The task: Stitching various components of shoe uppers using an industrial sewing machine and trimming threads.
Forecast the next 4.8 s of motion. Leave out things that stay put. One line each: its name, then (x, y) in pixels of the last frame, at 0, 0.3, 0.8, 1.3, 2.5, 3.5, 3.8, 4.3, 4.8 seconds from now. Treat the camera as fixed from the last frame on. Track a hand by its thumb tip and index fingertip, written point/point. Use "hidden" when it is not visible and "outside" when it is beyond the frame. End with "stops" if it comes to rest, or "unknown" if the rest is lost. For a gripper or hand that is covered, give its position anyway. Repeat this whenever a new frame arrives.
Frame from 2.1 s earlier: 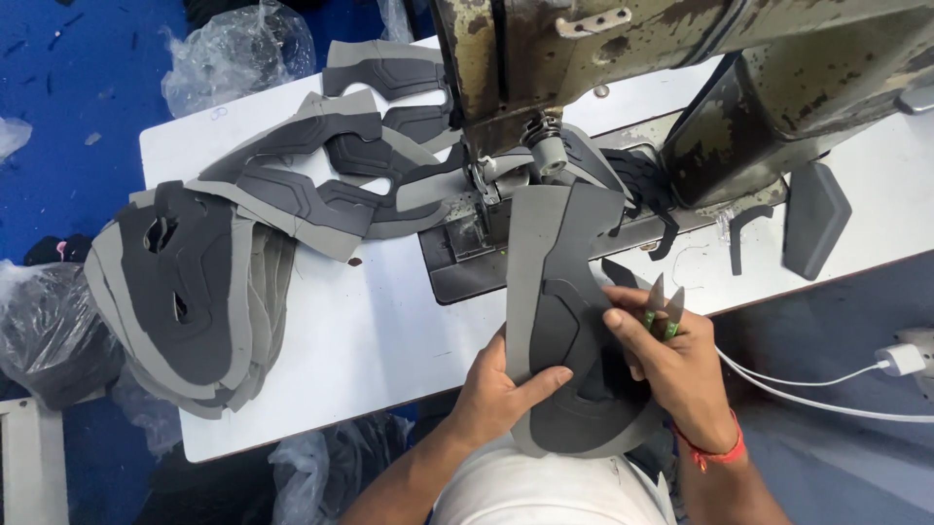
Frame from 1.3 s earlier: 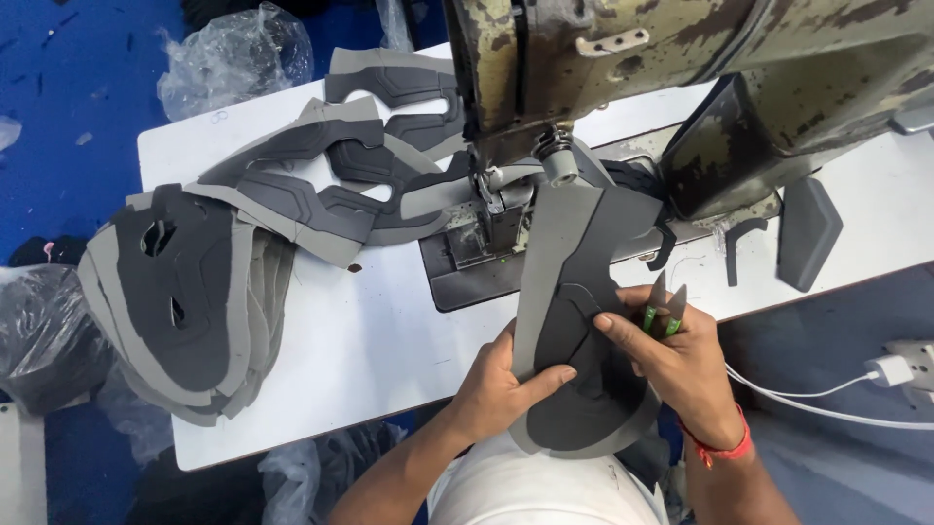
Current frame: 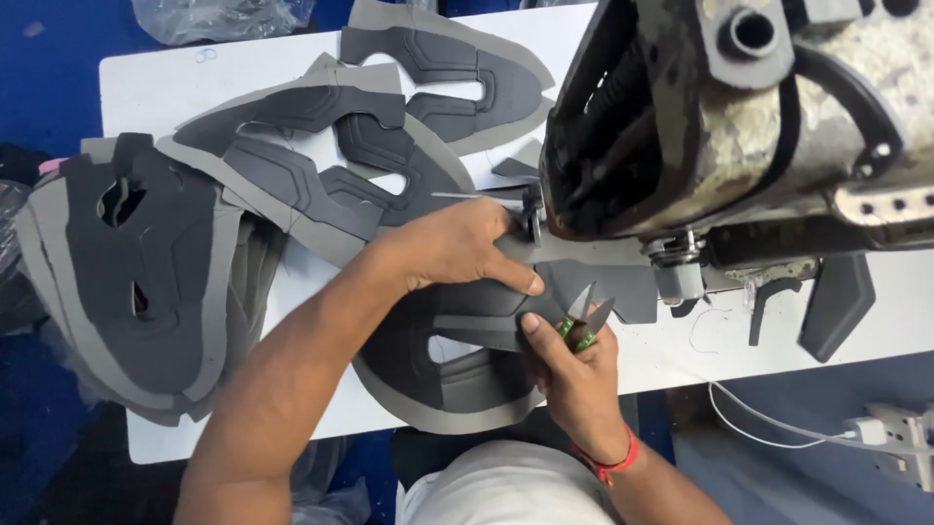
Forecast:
green-handled thread snips: (582, 322) (563, 318) (571, 303) (599, 283) (722, 321) (705, 354) (699, 367) (697, 387) (696, 371)
grey and black shoe upper: (474, 328) (461, 311) (474, 302) (491, 302) (561, 283) (577, 294) (578, 291) (583, 286) (582, 273)
grey and black shoe upper: hidden hidden hidden hidden (408, 266) (436, 278) (431, 282) (427, 283) (419, 277)
left hand: (534, 291)/(538, 273) (516, 279)/(521, 263) (520, 264)/(530, 250) (523, 283)/(531, 212) (526, 255)/(492, 209) (544, 301)/(520, 252) (544, 299)/(506, 246) (544, 309)/(502, 246) (546, 292)/(495, 235)
right hand: (531, 321)/(534, 330) (511, 310)/(513, 320) (521, 291)/(534, 311) (542, 279)/(556, 289) (683, 307)/(688, 321) (640, 344)/(658, 307) (624, 358)/(647, 321) (628, 367)/(645, 347) (626, 349)/(643, 323)

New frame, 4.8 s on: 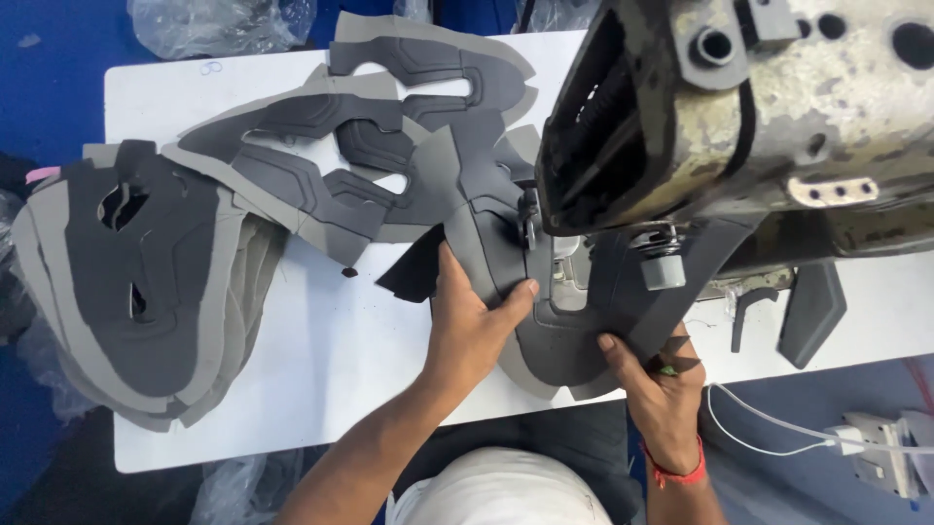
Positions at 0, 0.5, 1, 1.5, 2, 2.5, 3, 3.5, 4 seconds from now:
green-handled thread snips: (673, 360) (669, 307) (657, 290) (642, 301) (636, 330) (625, 295) (628, 278) (644, 299) (585, 362)
grey and black shoe upper: (566, 270) (545, 241) (540, 229) (541, 222) (534, 234) (463, 231) (466, 227) (482, 246) (482, 246)
grey and black shoe upper: (413, 270) (394, 246) (387, 231) (388, 217) (394, 210) (417, 353) (435, 364) (460, 358) (446, 352)
left hand: (533, 284)/(485, 231) (528, 261)/(484, 201) (514, 255)/(482, 195) (515, 253)/(481, 206) (496, 192)/(493, 215) (496, 283)/(511, 285) (511, 291)/(527, 290) (474, 382)/(456, 377) (448, 311)/(429, 291)
right hand: (608, 341)/(623, 316) (605, 288)/(618, 258) (604, 263)/(641, 227) (590, 280)/(648, 227) (591, 320)/(607, 337) (574, 276)/(581, 239) (583, 258)/(588, 228) (606, 285)/(595, 268) (600, 346)/(563, 348)

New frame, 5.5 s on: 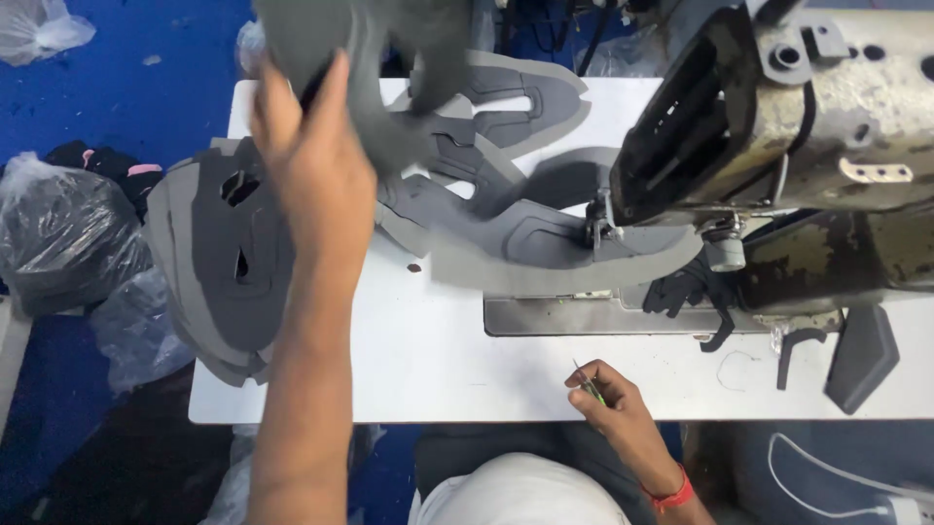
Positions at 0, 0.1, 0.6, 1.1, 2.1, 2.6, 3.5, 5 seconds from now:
green-handled thread snips: (590, 385) (605, 389) (684, 350) (693, 307) (673, 289) (664, 281) (652, 278) (709, 333)
grey and black shoe upper: (562, 233) (562, 233) (590, 259) (589, 252) (586, 211) (582, 211) (578, 215) (571, 214)
grey and black shoe upper: (365, 66) (386, 71) (468, 90) stops
left hand: (339, 122)/(347, 83) (432, 131)/(416, 87) (562, 317)/(555, 265) (586, 337)/(568, 281) (583, 273)/(568, 222) (577, 267)/(556, 215) (568, 240)/(582, 184) (482, 364)/(482, 356)
right hand: (573, 385)/(572, 391) (584, 382)/(583, 390) (651, 338)/(662, 297) (648, 301)/(659, 286) (644, 248)/(646, 237) (631, 276)/(627, 251) (624, 270)/(632, 252) (694, 335)/(701, 309)

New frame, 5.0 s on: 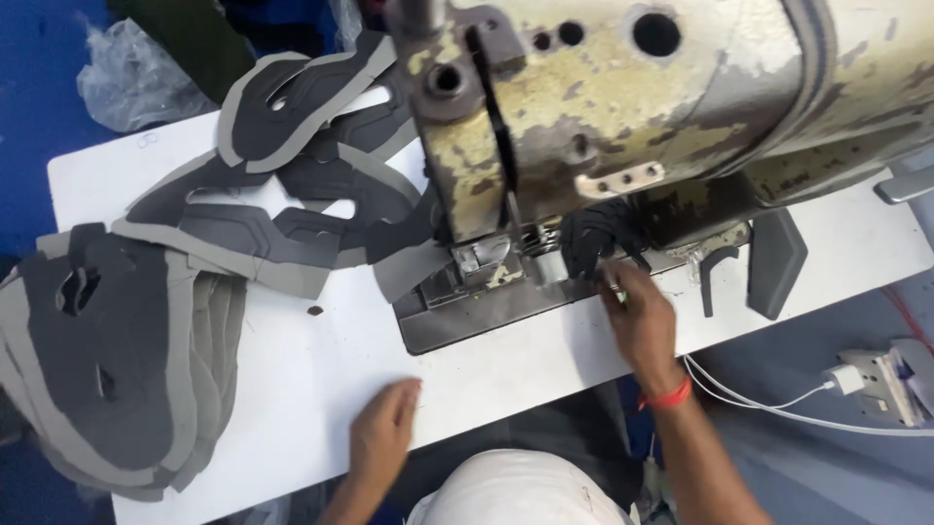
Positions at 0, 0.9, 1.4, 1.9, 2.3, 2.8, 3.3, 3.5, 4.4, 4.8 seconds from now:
green-handled thread snips: (616, 286) hidden hidden hidden (620, 244) (595, 309) (570, 375) (575, 369) (578, 370) (672, 372)
grey and black shoe upper: (96, 357) (96, 357) (96, 357) (96, 357) (96, 357) (96, 357) (96, 357) (96, 357) (26, 424) (408, 451)
curved black trim strip: hidden hidden hidden hidden hidden (549, 365) (517, 394) (534, 367) (534, 356) (607, 355)
left hand: (410, 387)/(410, 377) (432, 401)/(428, 388) (433, 402)/(428, 389) (433, 403)/(429, 391) (434, 402)/(430, 390) (513, 394)/(525, 381) (488, 404)/(491, 395) (266, 378)/(262, 364) outside (328, 512)/(316, 478)
right hand: (604, 291)/(602, 264) (616, 211)/(612, 206) (584, 217)/(580, 195) (583, 212)/(586, 187) (599, 241)/(600, 224) (557, 378)/(543, 372) (530, 384)/(522, 374) (536, 374)/(548, 370) (539, 382)/(537, 359) (618, 365)/(619, 343)

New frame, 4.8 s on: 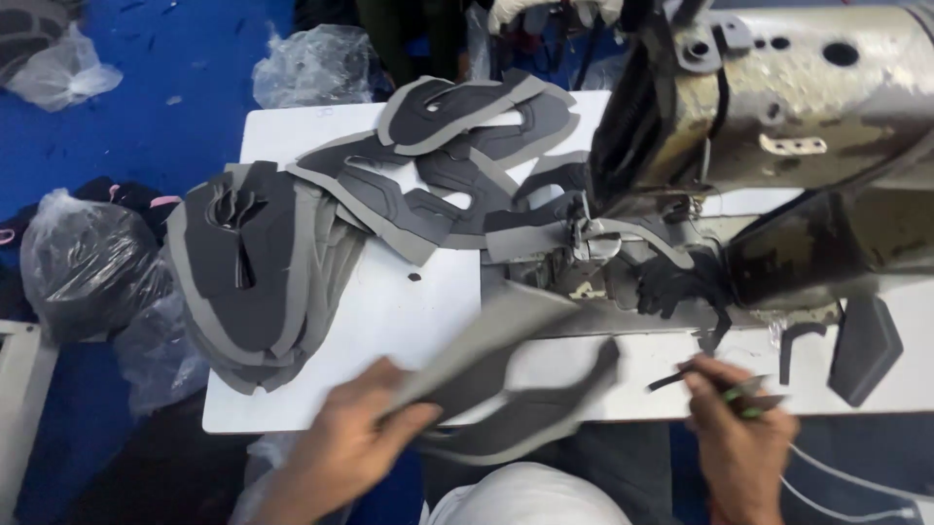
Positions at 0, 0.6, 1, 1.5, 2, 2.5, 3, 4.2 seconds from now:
green-handled thread snips: (747, 398) (680, 403) (667, 405) (662, 403) (689, 398) (669, 390) (678, 376) (744, 433)
grey and black shoe upper: (504, 382) (623, 382) (610, 383) (606, 378) (606, 375) (618, 385) (619, 385) (631, 372)
curved black trim strip: (683, 370) (632, 350) (619, 359) (615, 355) (608, 356) (627, 369) (628, 360) (603, 349)
left hand: (426, 411)/(416, 385) (597, 373)/(593, 353) (599, 405)/(594, 378) (595, 403)/(589, 377) (591, 401)/(589, 372) (600, 417)/(596, 384) (602, 411)/(604, 386) (593, 387)/(591, 376)
right hand: (693, 380)/(697, 362) (639, 389)/(636, 372) (619, 395)/(617, 376) (617, 393)/(611, 375) (643, 379)/(642, 361) (617, 385)/(643, 331) (626, 369)/(635, 332) (685, 412)/(712, 389)

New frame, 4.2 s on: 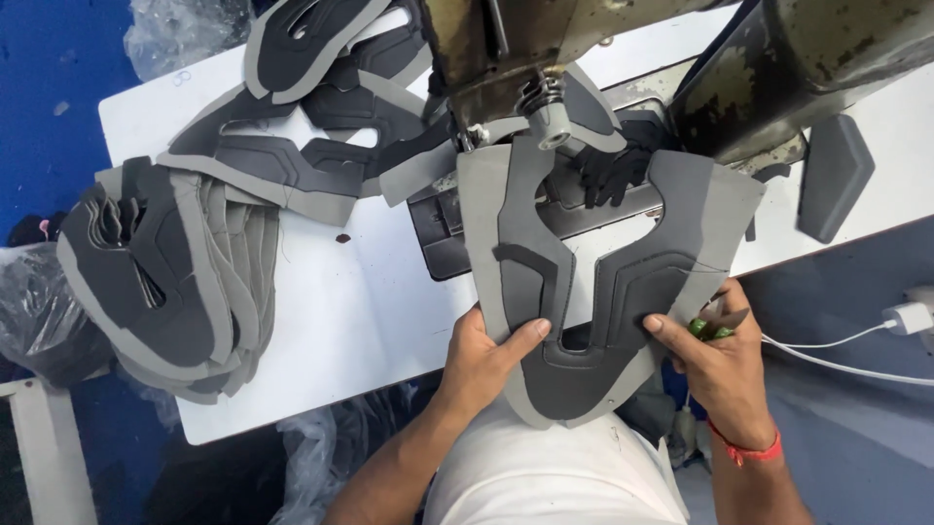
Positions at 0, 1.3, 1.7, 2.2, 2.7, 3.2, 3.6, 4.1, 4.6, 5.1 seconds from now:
green-handled thread snips: (717, 324) (649, 303) (637, 288) (645, 283) (648, 248) (638, 278) (622, 276) (557, 250) (515, 230) (506, 210)
grey and black shoe upper: (584, 292) (566, 306) (562, 304) (568, 302) (572, 292) (563, 280) (547, 271) (472, 269) (430, 248) (423, 231)
curved black trim strip: (546, 277) (566, 292) (563, 285) (566, 283) (565, 266) (558, 273) (545, 260) (491, 237) (463, 217) (451, 199)
left hand: (542, 324)/(541, 310) (557, 347)/(553, 324) (562, 351)/(555, 330) (564, 353)/(559, 332) (546, 343)/(549, 302) (543, 299)/(542, 273) (540, 273)/(529, 253) (484, 229)/(482, 228) (451, 208)/(470, 195) (445, 190)/(449, 188)
right hand: (650, 318)/(677, 284) (593, 304)/(602, 256) (574, 296)/(578, 256) (577, 291)/(580, 260) (583, 273)/(581, 257) (573, 285)/(579, 267) (560, 281)/(581, 275) (506, 260)/(525, 269) (466, 237)/(477, 256) (457, 213)/(478, 234)

